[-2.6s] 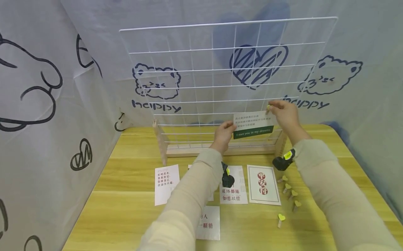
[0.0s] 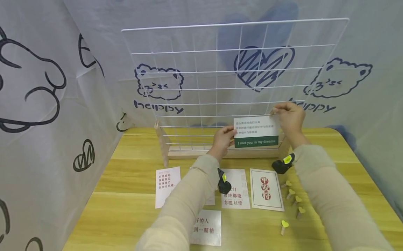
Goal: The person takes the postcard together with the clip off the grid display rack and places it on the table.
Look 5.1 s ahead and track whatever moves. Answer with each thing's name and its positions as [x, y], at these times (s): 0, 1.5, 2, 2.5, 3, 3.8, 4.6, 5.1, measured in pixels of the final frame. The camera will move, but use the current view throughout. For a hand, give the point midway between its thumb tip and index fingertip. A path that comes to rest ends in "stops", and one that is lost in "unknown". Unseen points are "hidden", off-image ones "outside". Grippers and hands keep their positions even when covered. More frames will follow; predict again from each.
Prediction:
white and green postcard: [256, 132] [249, 161] [249, 177] [247, 196] [246, 209] [249, 224] [251, 231] [252, 232]
wooden clip with yellow heart: [273, 112] [279, 136] [282, 156] [286, 172] [290, 190] [295, 225] [299, 229] [299, 230]
left hand: [234, 129] [226, 155] [225, 169] [224, 184] [224, 196] [226, 208] [228, 217] [227, 218]
right hand: [269, 108] [276, 134] [279, 151] [281, 168] [285, 185] [289, 213] [292, 219] [293, 219]

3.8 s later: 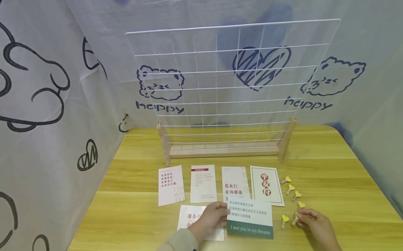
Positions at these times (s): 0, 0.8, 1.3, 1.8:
white and green postcard: [250, 219] [252, 226] stops
left hand: [228, 204] [229, 213] [229, 214] [228, 211]
right hand: [288, 208] [292, 213] [293, 214] [296, 212]

